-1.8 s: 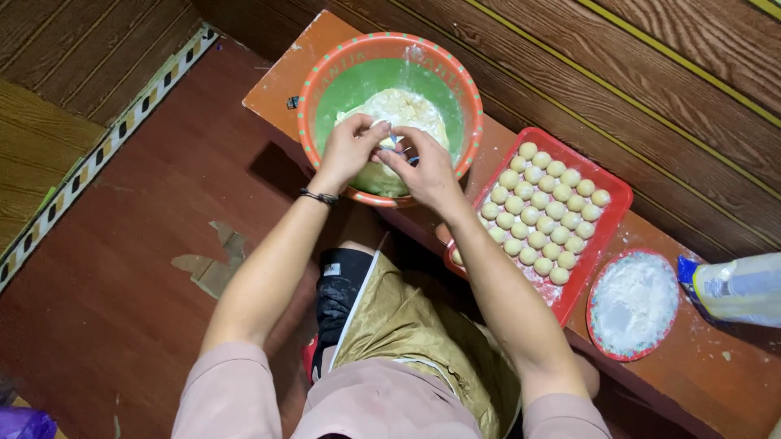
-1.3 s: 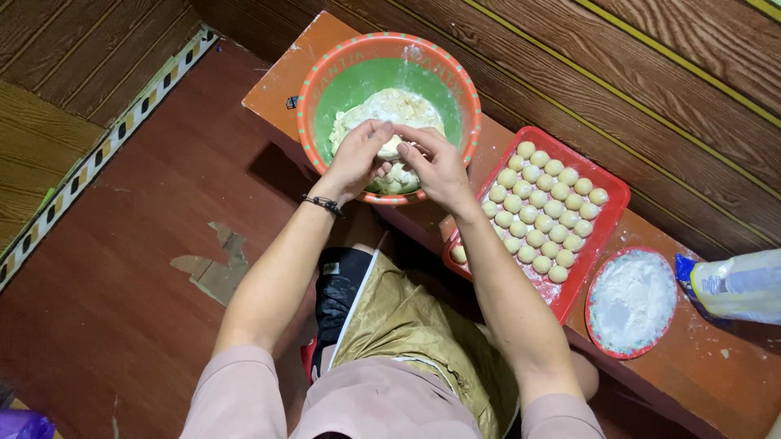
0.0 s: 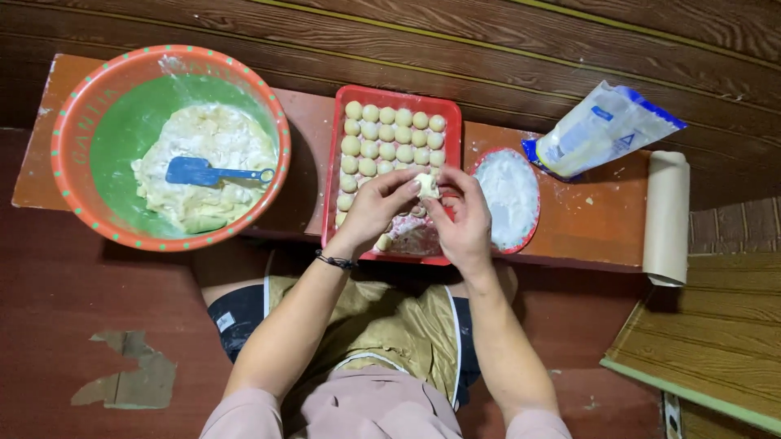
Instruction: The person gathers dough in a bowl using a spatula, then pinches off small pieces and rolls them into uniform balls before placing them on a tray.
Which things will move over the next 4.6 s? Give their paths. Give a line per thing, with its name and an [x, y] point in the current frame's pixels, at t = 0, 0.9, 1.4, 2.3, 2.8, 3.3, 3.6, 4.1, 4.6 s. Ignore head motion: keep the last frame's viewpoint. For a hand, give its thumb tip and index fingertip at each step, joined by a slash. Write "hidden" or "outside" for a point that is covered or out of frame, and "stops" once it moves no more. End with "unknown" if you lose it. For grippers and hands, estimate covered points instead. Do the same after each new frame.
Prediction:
small piece of dough: [427, 184] [415, 193] [415, 201] [416, 204] [416, 216] [416, 222] [415, 220] [411, 215] [424, 208]
left hand: [413, 184]/[416, 174] [424, 203]/[417, 198] [419, 210]/[413, 203] [422, 218]/[424, 213] [419, 217]/[431, 206] [421, 218]/[432, 207] [423, 220]/[432, 204] [421, 223]/[425, 204] [422, 219]/[428, 218]
right hand: [424, 195]/[437, 178] [430, 197]/[429, 184] [429, 205]/[426, 197] [423, 196]/[406, 192] [422, 208]/[403, 189] [428, 199]/[404, 190] [422, 198]/[406, 188] [420, 199]/[411, 184] [426, 190]/[411, 182]

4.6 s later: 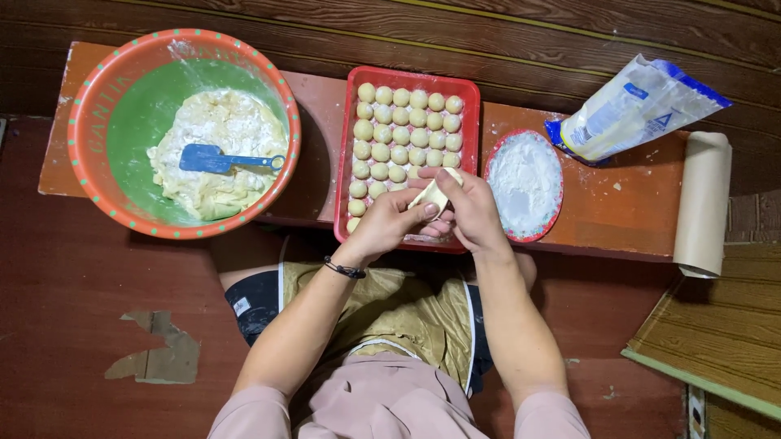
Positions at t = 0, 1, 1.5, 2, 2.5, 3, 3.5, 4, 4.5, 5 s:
small piece of dough: [434, 193] [432, 208] [429, 187] [429, 190] [427, 197] [419, 203] [421, 195] [422, 195] [429, 186] [425, 182]
left hand: [433, 204]/[440, 203] [436, 216]/[444, 204] [427, 207]/[430, 191] [431, 205]/[437, 186] [422, 190]/[429, 190] [418, 180]/[418, 182] [420, 189]/[420, 178] [424, 191]/[423, 178] [419, 184]/[418, 173] [417, 186]/[412, 166]
right hand: [437, 173]/[422, 165] [444, 179]/[424, 161] [421, 179]/[421, 184] [429, 180]/[421, 165] [428, 185]/[418, 178] [428, 188]/[430, 177] [428, 189]/[430, 176] [433, 190]/[434, 180] [433, 195]/[436, 180] [440, 190]/[442, 175]

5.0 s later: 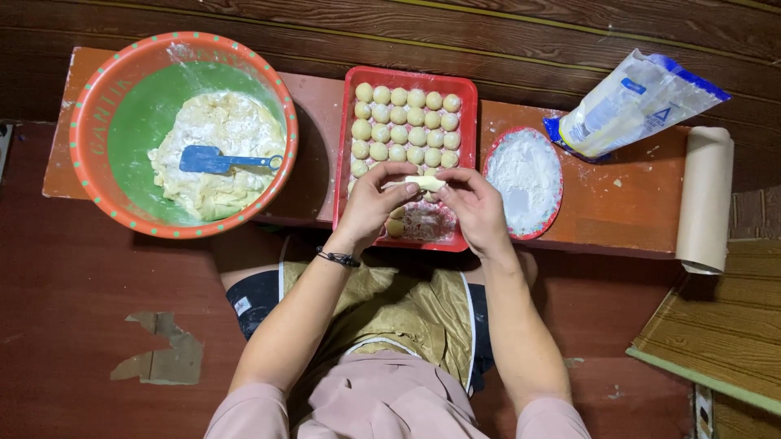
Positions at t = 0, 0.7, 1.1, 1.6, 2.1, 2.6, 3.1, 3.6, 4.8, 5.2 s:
small piece of dough: [425, 183] [436, 161] [422, 165] [278, 173] [124, 181] [126, 179] [139, 171] [237, 164] [434, 188] [434, 193]
left hand: [417, 186]/[411, 166] [431, 177]/[426, 168] [392, 168]/[401, 154] [145, 134]/[178, 160] [65, 170]/[100, 145] [89, 167]/[108, 152] [144, 160]/[138, 143] [218, 168]/[216, 132] [425, 193]/[427, 184] [423, 192]/[426, 188]
right hand: [440, 190]/[441, 175] [441, 172]/[448, 167] [423, 178]/[432, 166] [257, 189]/[243, 168] [197, 200]/[204, 200] [175, 156]/[169, 151] [155, 189]/[133, 183] [252, 164]/[251, 154] [439, 186]/[437, 176] [439, 195]/[438, 178]

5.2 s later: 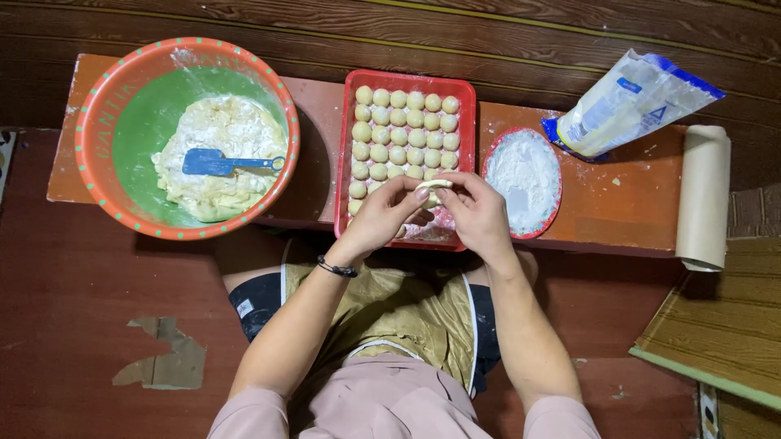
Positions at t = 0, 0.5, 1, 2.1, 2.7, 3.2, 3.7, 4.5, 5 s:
small piece of dough: [432, 190] [420, 189] [421, 188] [431, 167] [431, 172] [427, 165] [433, 162] [422, 175] [431, 186]
left hand: [422, 189]/[424, 186] [419, 191]/[418, 181] [421, 194]/[418, 183] [430, 185]/[422, 176] [426, 185]/[414, 176] [423, 180]/[414, 173] [433, 178]/[426, 171] [414, 182]/[411, 169] [428, 193]/[427, 167]
right hand: [437, 193]/[436, 176] [432, 195]/[431, 180] [435, 193]/[433, 177] [432, 183]/[445, 169] [438, 179]/[447, 164] [431, 177]/[439, 167] [448, 179]/[442, 169] [445, 187]/[443, 164] [440, 189]/[443, 167]

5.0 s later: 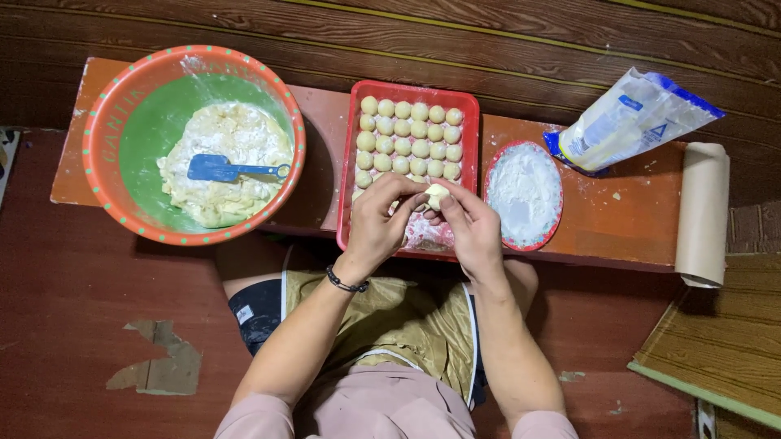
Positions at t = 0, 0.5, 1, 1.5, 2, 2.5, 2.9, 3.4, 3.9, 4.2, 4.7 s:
small piece of dough: [436, 195] [439, 201] [441, 187] [421, 200] [400, 213] [416, 199] [417, 201] [419, 203] hidden hidden hidden
left hand: [433, 202]/[432, 177] [438, 206]/[443, 179] [426, 192]/[434, 169] [423, 190]/[450, 187] [369, 156]/[416, 144] [410, 179]/[424, 158] [385, 169]/[422, 166] [418, 179]/[431, 163] [401, 192]/[438, 173] [391, 180]/[428, 167] [378, 167]/[416, 148]
right hand: [443, 199]/[447, 177] [456, 191]/[449, 181] [438, 200]/[448, 179] [402, 203]/[415, 148] [370, 219]/[389, 159] [454, 156]/[457, 102] [393, 214]/[397, 139] [449, 174]/[439, 113] [398, 194]/[405, 161] [395, 185]/[413, 126] [366, 237]/[376, 164]

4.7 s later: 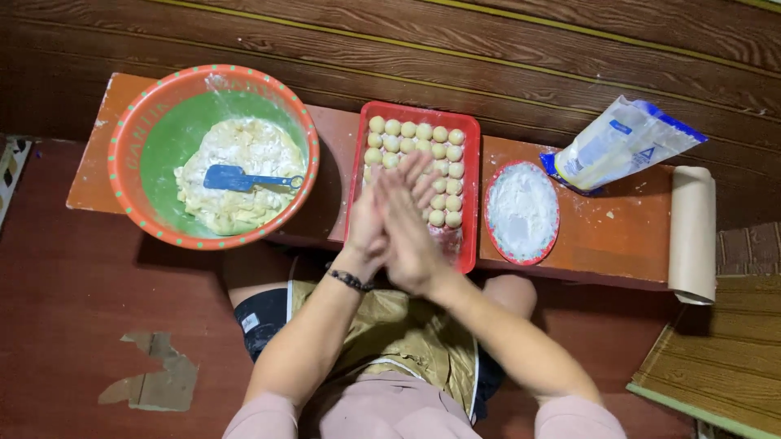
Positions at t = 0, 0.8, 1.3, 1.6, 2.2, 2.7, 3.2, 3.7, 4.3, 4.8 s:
left hand: [385, 175]/[420, 160] [407, 199]/[439, 193] [394, 170]/[432, 162] [393, 172]/[427, 163] [388, 172]/[418, 159] [401, 186]/[443, 178] [403, 181]/[429, 167] [383, 174]/[441, 174] [432, 216]/[451, 201] [396, 175]/[425, 165]
right hand: [374, 238]/[384, 171] [418, 197]/[431, 148] [385, 224]/[400, 174] [387, 224]/[405, 171] [377, 238]/[389, 166] [388, 209]/[413, 145] [447, 190]/[441, 119] [379, 251]/[386, 180] [402, 220]/[416, 140] [407, 218]/[416, 150]

